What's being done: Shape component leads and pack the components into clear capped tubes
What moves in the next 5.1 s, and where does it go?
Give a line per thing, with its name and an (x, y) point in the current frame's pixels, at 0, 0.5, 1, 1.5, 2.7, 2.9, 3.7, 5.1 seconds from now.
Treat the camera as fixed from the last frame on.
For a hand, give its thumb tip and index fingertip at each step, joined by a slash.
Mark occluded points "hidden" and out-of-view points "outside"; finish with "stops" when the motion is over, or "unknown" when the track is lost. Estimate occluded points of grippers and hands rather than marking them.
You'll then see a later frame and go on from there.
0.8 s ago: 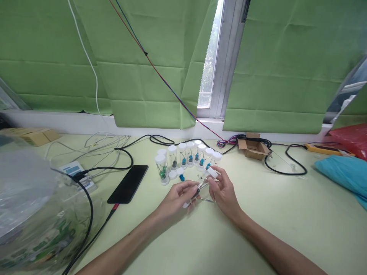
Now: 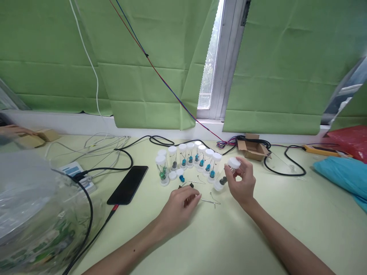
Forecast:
black disc component with wire leads: (192, 185) (192, 185) (192, 185) (192, 185) (192, 185) (191, 186) (195, 189) (196, 192)
left hand: (199, 196)/(200, 201) (201, 203)/(199, 215) (201, 204)/(200, 215) (200, 202)/(199, 212) (183, 193)/(184, 180) (184, 195)/(186, 182) (187, 186)/(193, 184) (187, 179)/(184, 179)
right hand: (226, 167)/(235, 159) (219, 170)/(227, 160) (218, 171)/(224, 165) (232, 167)/(238, 163) (196, 190)/(188, 182) (196, 192)/(188, 186) (198, 191)/(193, 191) (203, 188)/(193, 180)

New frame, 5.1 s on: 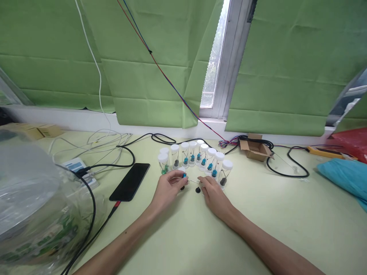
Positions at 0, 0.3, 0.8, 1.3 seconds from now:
right hand: (205, 187)/(195, 179) (204, 186)/(197, 184) (203, 186)/(202, 192) (209, 187)/(203, 192)

